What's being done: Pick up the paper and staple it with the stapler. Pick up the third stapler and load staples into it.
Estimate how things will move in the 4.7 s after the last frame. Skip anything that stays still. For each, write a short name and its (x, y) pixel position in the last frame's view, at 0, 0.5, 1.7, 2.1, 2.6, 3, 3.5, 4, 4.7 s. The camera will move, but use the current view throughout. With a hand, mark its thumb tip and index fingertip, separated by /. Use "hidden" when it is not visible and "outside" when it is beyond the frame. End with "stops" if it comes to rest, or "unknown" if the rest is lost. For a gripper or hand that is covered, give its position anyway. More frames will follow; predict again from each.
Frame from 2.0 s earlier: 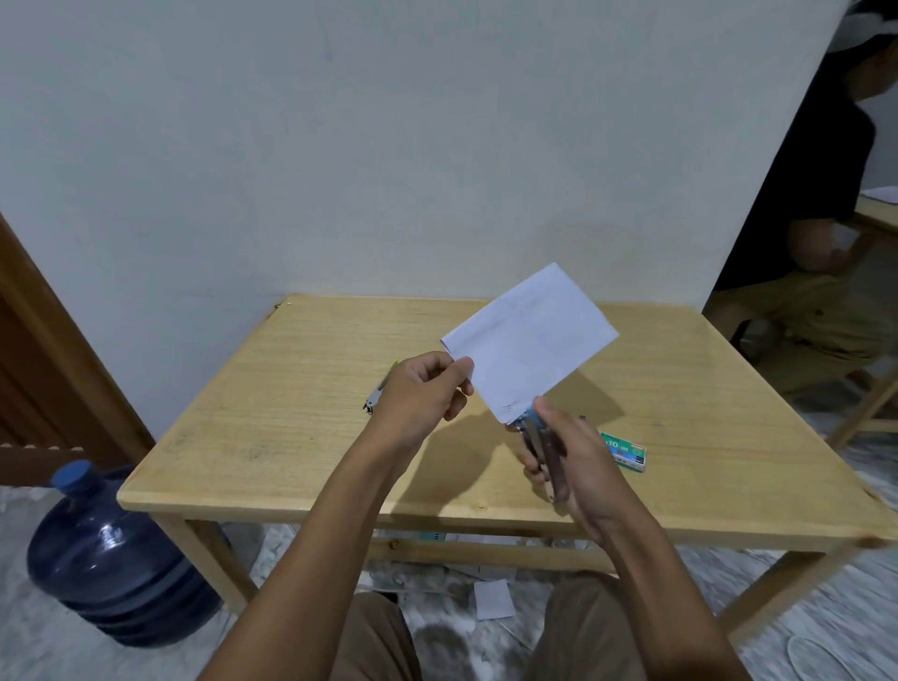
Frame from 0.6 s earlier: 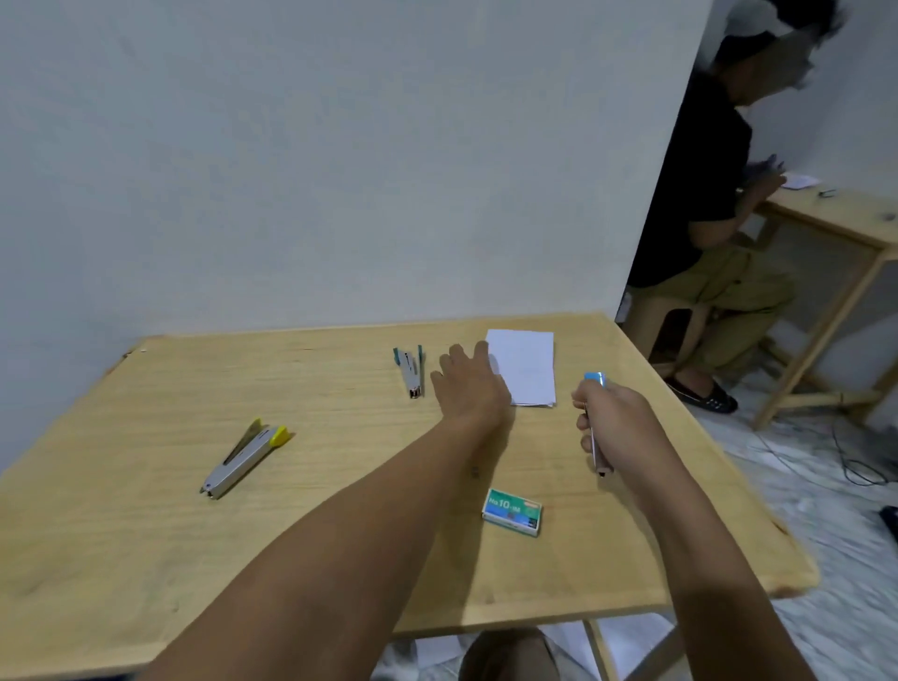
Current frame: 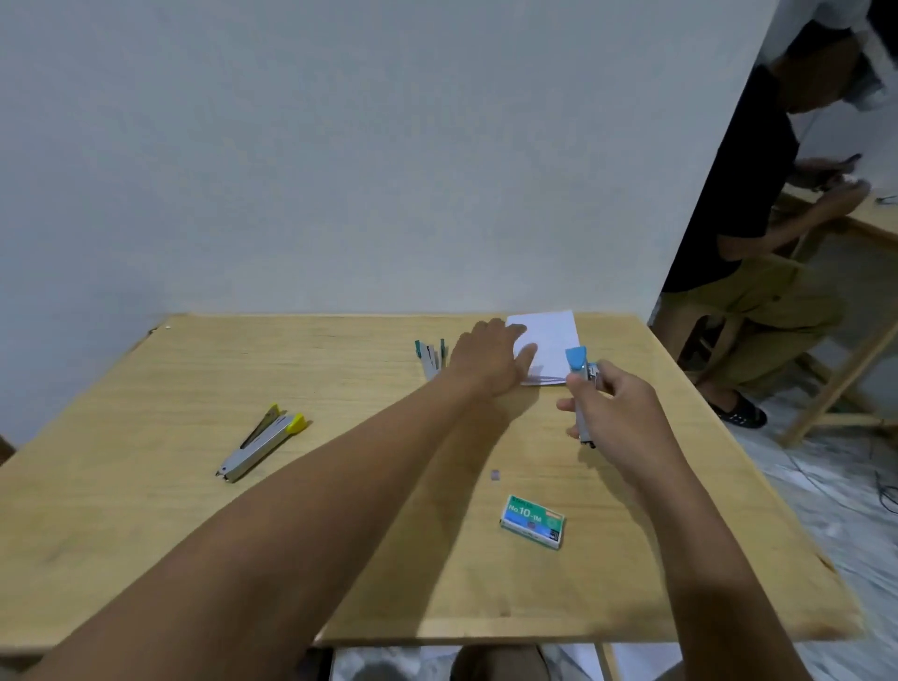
blue-tipped stapler: (582, 393) (411, 399) (367, 364) stops
yellow-tipped stapler: (262, 444) (285, 424) (286, 426) (296, 422) (324, 492) (336, 494) (283, 505) (310, 533) (336, 530)
left hand: (529, 346)/(519, 329) (283, 436)/(244, 436) (269, 436)/(248, 442) (276, 448)/(265, 451) (293, 492)/(315, 488) (300, 481)/(329, 492) (218, 444)/(271, 447) (289, 455)/(328, 481) (316, 444)/(367, 492)
right hand: (573, 367)/(567, 360) (392, 400)/(406, 417) (365, 376)/(376, 376) (295, 427)/(298, 423) (305, 476)/(283, 480) (314, 466)/(297, 479) (271, 563)/(274, 541) (292, 516)/(274, 488) (320, 485)/(315, 478)

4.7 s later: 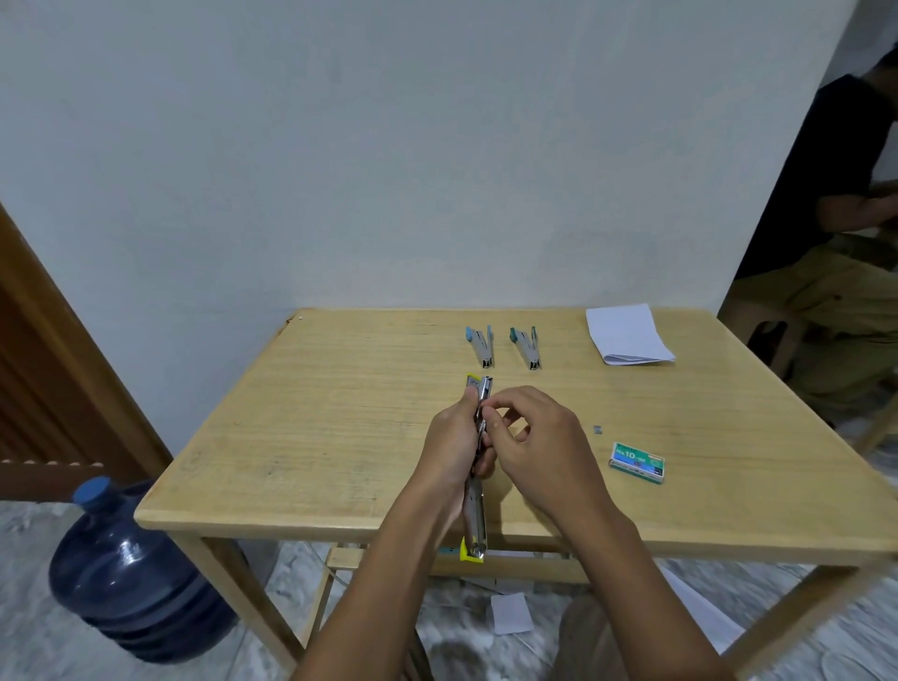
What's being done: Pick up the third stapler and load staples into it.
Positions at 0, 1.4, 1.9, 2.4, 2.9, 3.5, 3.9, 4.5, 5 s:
yellow-tipped stapler: (477, 463) (481, 471) (535, 417) (502, 461) (508, 468) (543, 424) (544, 433) (545, 447) (545, 447)
left hand: (476, 387)/(511, 428) (481, 391)/(497, 425) (519, 399)/(508, 423) (486, 376)/(492, 413) (500, 392)/(516, 426) (519, 406)/(505, 427) (530, 410)/(513, 404) (624, 456)/(616, 432) (614, 459)/(612, 442)
right hand: (487, 413)/(481, 409) (490, 428)/(474, 417) (531, 418)/(501, 401) (562, 426)/(556, 402) (554, 426)/(531, 429) (627, 456)/(644, 449) (647, 455)/(654, 437) (657, 448)/(646, 449) (653, 462)/(646, 443)

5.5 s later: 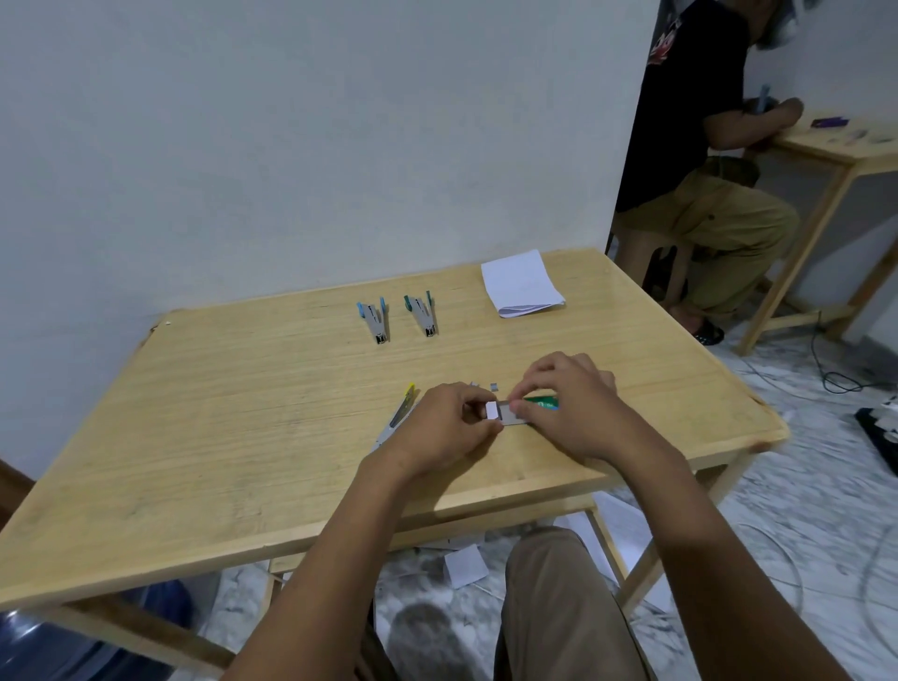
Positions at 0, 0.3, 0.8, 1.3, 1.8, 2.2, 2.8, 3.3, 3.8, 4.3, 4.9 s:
yellow-tipped stapler: (394, 423) (394, 423) (394, 423) (394, 423) (394, 423) (367, 462) (316, 465) (313, 468) (301, 481) (307, 480) (313, 481)
green staple box: (530, 409) (511, 407) (509, 408) (533, 411) stops
short strip of staples: hidden hidden hidden (575, 368) (552, 370) (472, 396) (382, 396) hidden hidden hidden hidden
left hand: (500, 416)/(502, 401) (498, 415)/(502, 405) (499, 417)/(501, 408) (500, 414)/(496, 401) (429, 364)/(415, 354) (403, 420)/(395, 437) (378, 390)/(398, 412) (373, 394)/(401, 401) (371, 404)/(402, 404) (372, 409)/(403, 410) (374, 412)/(404, 408)
right hand: (509, 399)/(509, 400) (483, 402)/(502, 418) (499, 396)/(506, 417) (576, 360)/(577, 364) (567, 366)/(545, 360) (474, 391)/(466, 390) (388, 396)/(381, 387) (383, 395)/(373, 389) (372, 403)/(363, 393) (380, 416)/(373, 408) (398, 408)/(393, 389)

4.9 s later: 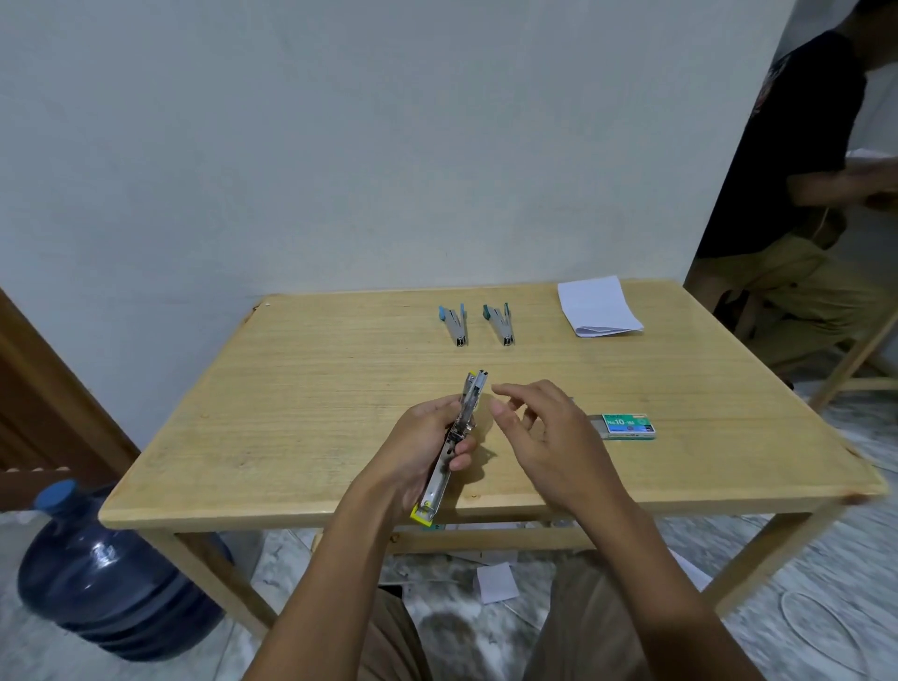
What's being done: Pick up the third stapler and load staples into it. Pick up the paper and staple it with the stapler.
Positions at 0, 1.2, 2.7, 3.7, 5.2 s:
folded white paper: (598, 306) (598, 306) (598, 306) (598, 306) (557, 338)
yellow-tipped stapler: (450, 447) (465, 446) (490, 404) (688, 326) (680, 270)
left hand: (461, 406)/(490, 406) (469, 403)/(494, 400) (494, 413)/(507, 404) (572, 324)/(568, 335) (538, 343)/(546, 331)
right hand: (493, 403)/(486, 386) (486, 402)/(477, 382) (509, 373)/(481, 392) (628, 337)/(613, 371) (594, 326)/(591, 326)

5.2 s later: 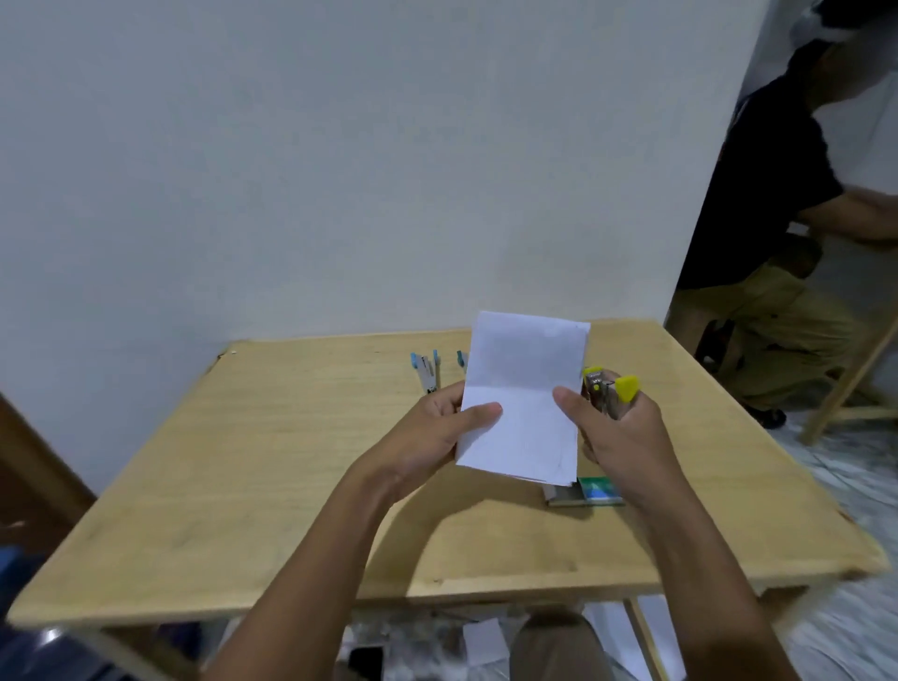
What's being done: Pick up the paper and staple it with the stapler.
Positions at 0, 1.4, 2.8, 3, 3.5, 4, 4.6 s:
folded white paper: (523, 397) (449, 469) (426, 449) (432, 452) (414, 428) (426, 404) (425, 410)
yellow-tipped stapler: (609, 396) (538, 453) (511, 461) (514, 455) (526, 443) (461, 495) (472, 500)
left hand: (499, 407)/(510, 391) (418, 422)/(440, 429) (405, 450)/(422, 449) (399, 452)/(422, 464) (387, 445)/(400, 448) (409, 441)/(422, 420) (411, 452)/(410, 459)
right hand: (559, 389)/(556, 388) (488, 444)/(483, 439) (457, 449)/(461, 456) (460, 446)/(467, 453) (482, 423)/(510, 468) (412, 464)/(424, 504) (428, 474)/(440, 502)

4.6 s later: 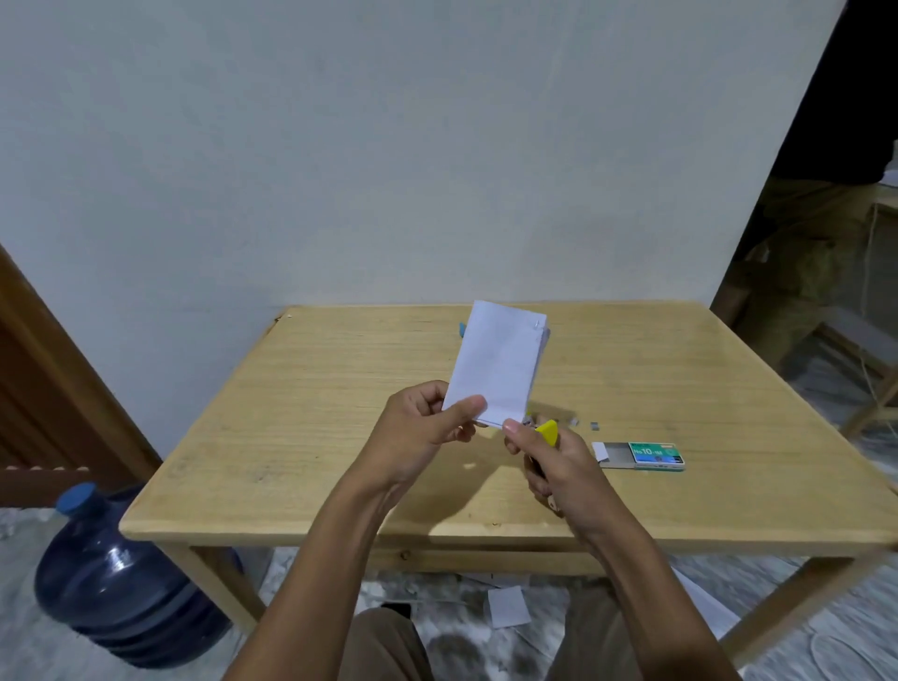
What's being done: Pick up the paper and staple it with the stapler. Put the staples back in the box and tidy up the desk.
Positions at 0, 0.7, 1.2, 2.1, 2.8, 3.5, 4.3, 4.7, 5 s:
folded white paper: (497, 365) (509, 372) (505, 368) (492, 368) (592, 335) (625, 342) (626, 330) stops
yellow-tipped stapler: (543, 447) (538, 462) (531, 461) (565, 428) (683, 386) (708, 348) (546, 364) (437, 366) (434, 357)
left hand: (483, 402)/(481, 409) (493, 410)/(482, 424) (492, 400)/(487, 420) (475, 399)/(479, 412) (579, 334)/(566, 314) (619, 341)/(606, 347) (540, 348)/(534, 365) (432, 341)/(430, 355) (427, 334)/(418, 346)
right hand: (503, 421)/(511, 447) (523, 411)/(501, 444) (512, 413)/(499, 428) (529, 387)/(517, 412) (645, 366)/(642, 382) (682, 341)/(697, 362) (531, 374)/(537, 340) (569, 387)/(574, 361) (591, 397)/(591, 376)

